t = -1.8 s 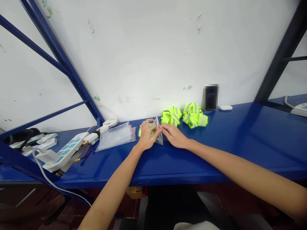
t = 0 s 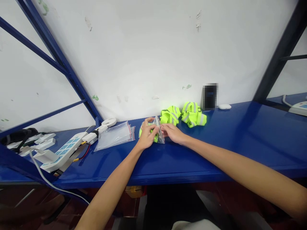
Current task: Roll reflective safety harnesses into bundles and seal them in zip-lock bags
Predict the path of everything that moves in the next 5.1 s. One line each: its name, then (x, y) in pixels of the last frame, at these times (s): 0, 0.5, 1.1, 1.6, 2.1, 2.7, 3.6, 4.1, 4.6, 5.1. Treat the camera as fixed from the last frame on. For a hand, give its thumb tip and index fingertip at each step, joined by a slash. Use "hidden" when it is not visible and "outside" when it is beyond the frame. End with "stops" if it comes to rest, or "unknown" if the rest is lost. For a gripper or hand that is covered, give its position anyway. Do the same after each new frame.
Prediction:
neon yellow reflective harness: (149, 131) (154, 133) (155, 134) (156, 133) (157, 134) (158, 135) (171, 134) (165, 138) (161, 142) (160, 145)
clear zip-lock bag: (155, 130) (157, 131) (158, 132) (158, 132) (158, 133) (158, 134) (108, 126) (118, 131) (118, 135) (111, 137)
left hand: (159, 127)/(158, 133) (146, 123)/(149, 127) (152, 125)/(155, 127) (153, 126)/(155, 126) (155, 127)/(155, 125) (155, 128)/(155, 125) (107, 117)/(105, 119) (119, 127)/(117, 122) (122, 133)/(119, 129) (116, 124)/(118, 123)
right hand: (159, 127)/(161, 131) (166, 126)/(166, 122) (160, 132)/(163, 131) unknown

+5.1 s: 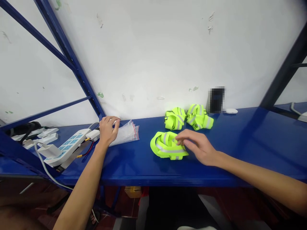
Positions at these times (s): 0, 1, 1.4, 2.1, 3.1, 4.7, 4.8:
neon yellow reflective harness: (168, 146) (167, 143) (169, 154) (176, 164) (168, 166) (170, 170) (170, 170)
left hand: (122, 122)/(123, 121) (149, 125)/(156, 123) (165, 146)/(169, 146) (163, 144)/(168, 134) (153, 119)/(158, 120) unknown
right hand: (184, 142)/(175, 140) (171, 137)/(170, 117) (178, 135)/(171, 123) (181, 142)/(169, 133) (167, 130)/(167, 118) (169, 129)/(167, 127) (169, 129)/(167, 127)

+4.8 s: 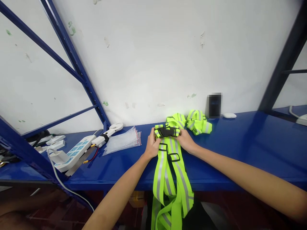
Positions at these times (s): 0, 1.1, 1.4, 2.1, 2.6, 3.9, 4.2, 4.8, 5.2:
left hand: (162, 136)/(162, 129) (169, 139)/(168, 133) (166, 137)/(164, 132) (168, 136)/(169, 133) (167, 136)/(167, 132) (154, 130)/(162, 128) (162, 134)/(163, 130) (159, 133)/(160, 132) (163, 134)/(162, 131)
right hand: (170, 135)/(167, 133) (172, 135)/(169, 133) (168, 137)/(166, 132) (170, 132)/(168, 134) (169, 132)/(169, 134) (170, 130)/(167, 131) (170, 129)/(171, 123) (171, 132)/(171, 129) (174, 132)/(173, 124)

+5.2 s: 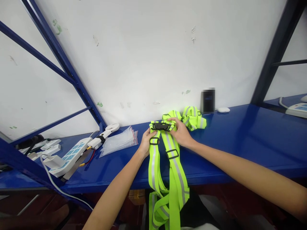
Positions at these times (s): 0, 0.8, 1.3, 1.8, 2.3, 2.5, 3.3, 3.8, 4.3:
left hand: (158, 132)/(157, 129) (165, 137)/(161, 131) (165, 138)/(161, 131) (163, 133)/(165, 134) (167, 138)/(165, 137) (166, 137)/(164, 135) (165, 139)/(163, 133) (162, 140)/(162, 134) (162, 136)/(161, 132)
right hand: (169, 129)/(167, 122) (164, 137)/(160, 125) (163, 131)/(160, 124) (166, 125)/(166, 116) (166, 130)/(163, 123) (166, 131)/(161, 127) (165, 135)/(162, 137) (163, 145)/(159, 128) (163, 138)/(162, 124)

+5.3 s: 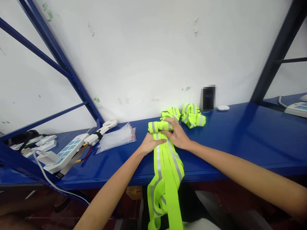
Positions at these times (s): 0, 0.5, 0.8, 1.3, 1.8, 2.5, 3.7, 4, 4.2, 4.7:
neon yellow reflective harness: (166, 166) (166, 167) (166, 167) (165, 161) (162, 158) (157, 154) (157, 144) (158, 143) (159, 141) (158, 138)
left hand: (167, 141)/(165, 131) (160, 131)/(164, 129) (154, 127)/(163, 128) (157, 135)/(159, 126) (154, 137)/(155, 126) (155, 136)/(156, 120) (157, 129)/(157, 125) (160, 131)/(156, 124) stops
right hand: (165, 130)/(163, 121) (167, 131)/(164, 126) (167, 131)/(163, 127) (162, 130)/(162, 116) (161, 135)/(158, 122) (161, 127)/(158, 129) (165, 131)/(164, 119) (164, 130)/(165, 120) (164, 133)/(164, 117) (166, 134)/(161, 123)

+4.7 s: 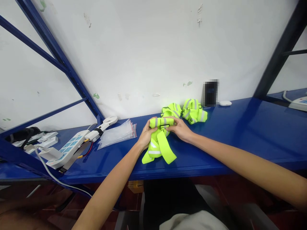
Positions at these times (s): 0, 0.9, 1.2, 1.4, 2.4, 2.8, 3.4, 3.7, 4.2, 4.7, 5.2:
neon yellow reflective harness: (159, 134) (160, 132) (160, 135) (160, 131) (162, 129) (162, 132) (160, 131) (160, 129) (169, 124) (166, 127) (158, 127)
left hand: (159, 128)/(156, 118) (160, 133)/(152, 114) (160, 136)/(151, 114) (160, 132)/(151, 116) (166, 135)/(168, 131) (155, 125)/(163, 123) (157, 127)/(153, 117) (156, 125)/(159, 117) (166, 146)/(166, 121) (169, 133)/(163, 120) (160, 122)/(153, 118)
right hand: (167, 130)/(162, 119) (164, 125)/(162, 117) (164, 130)/(161, 124) (165, 127)/(163, 119) (163, 125)/(164, 117) (165, 131)/(162, 123) (167, 139)/(157, 127) (165, 126)/(158, 122) (174, 113)/(171, 116) (170, 117)/(168, 117) (164, 117)/(160, 118)

